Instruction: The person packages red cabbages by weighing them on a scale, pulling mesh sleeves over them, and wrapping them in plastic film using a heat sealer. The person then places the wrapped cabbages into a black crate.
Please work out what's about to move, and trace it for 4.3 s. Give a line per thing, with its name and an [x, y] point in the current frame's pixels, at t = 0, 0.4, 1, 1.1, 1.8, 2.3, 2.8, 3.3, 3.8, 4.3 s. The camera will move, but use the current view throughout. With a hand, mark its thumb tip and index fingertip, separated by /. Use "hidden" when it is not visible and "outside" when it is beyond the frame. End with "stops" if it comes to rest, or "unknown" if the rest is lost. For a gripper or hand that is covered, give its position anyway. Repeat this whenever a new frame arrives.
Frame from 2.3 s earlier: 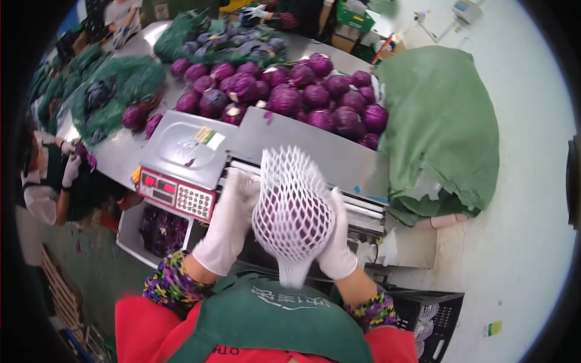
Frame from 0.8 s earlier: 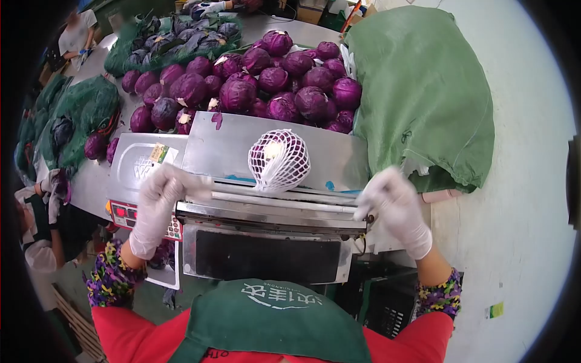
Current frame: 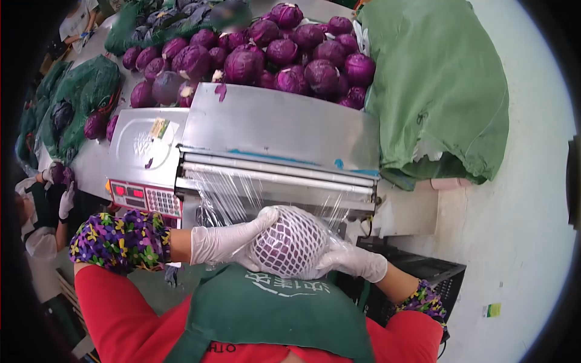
red cabbage in white mesh sleeve: [288, 241] [282, 248] [285, 274] [286, 273] [249, 322] [325, 339] outside [388, 360] [386, 362] outside
clear plastic film sheet: [272, 207] [282, 240] [282, 276] [286, 275] [249, 322] [325, 339] outside [389, 360] [386, 362] outside
left hand: [274, 208]/[283, 229] [239, 269]/[238, 259] [233, 267]/[236, 270] [271, 276]/[276, 271] [236, 298]/[260, 301] [343, 329]/[348, 314] [387, 326]/[381, 319] [423, 342]/[424, 336] [428, 305]/[437, 304] [428, 285]/[440, 287]
right hand: [316, 264]/[298, 229] [324, 262]/[317, 251] [324, 271]/[322, 268] [306, 266]/[298, 264] [263, 282]/[262, 277] [345, 346]/[354, 324] outside [395, 356]/[399, 358] [391, 359]/[397, 359] outside

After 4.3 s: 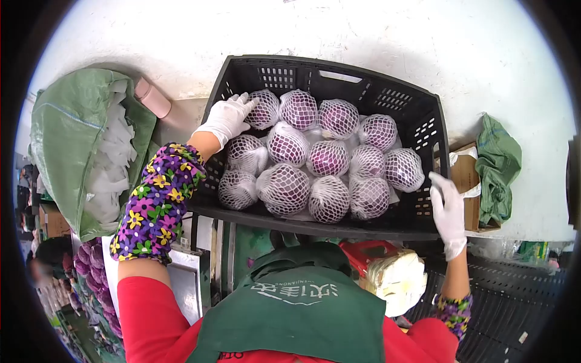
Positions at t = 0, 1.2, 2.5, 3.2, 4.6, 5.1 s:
large red cabbage: [111, 294] [111, 294] [111, 294] [111, 294] [138, 352] [149, 353]
white foam mesh sleeve: hidden hidden hidden hidden [120, 189] [95, 262]
left hand: [245, 128]/[257, 100] [238, 201]/[239, 173] [231, 177]/[231, 164] [180, 276]/[167, 267] [141, 350]/[129, 358] [156, 350]/[142, 352]
right hand: [432, 191]/[432, 176] [394, 178]/[394, 151] [332, 196]/[322, 149] [214, 152]/[192, 136] [112, 187]/[114, 183] [96, 264]/[92, 257]

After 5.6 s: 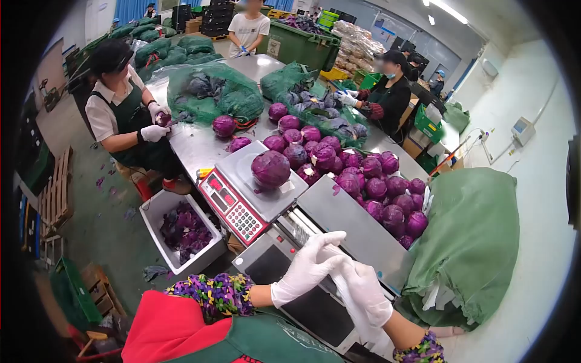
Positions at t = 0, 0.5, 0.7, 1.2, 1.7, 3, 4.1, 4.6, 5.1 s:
large red cabbage: [271, 170] [271, 170] [271, 170] [271, 170] [271, 170] [337, 280] [364, 232] stops
white foam mesh sleeve: [356, 304] [270, 263] [266, 200] [266, 200] [272, 166] [337, 262] [364, 231] stops
clear plastic film sheet: [330, 267] [330, 267] [330, 267] [330, 267] [330, 267] [330, 267] [330, 267] [341, 264] [382, 220]
left hand: [339, 259]/[341, 239] [275, 207]/[276, 205] [260, 183]/[262, 184] [247, 189]/[251, 195] [252, 169]/[251, 166] [282, 201]/[290, 199] [346, 209]/[352, 200] [310, 238]/[319, 240] [351, 226]/[379, 192]
right hand: [342, 266]/[335, 272] [288, 220]/[286, 216] [283, 197]/[275, 199] [289, 179]/[288, 185] [286, 170]/[282, 171] [368, 265]/[349, 252] [394, 252]/[400, 240] [371, 290]/[368, 286] [415, 247]/[413, 229]

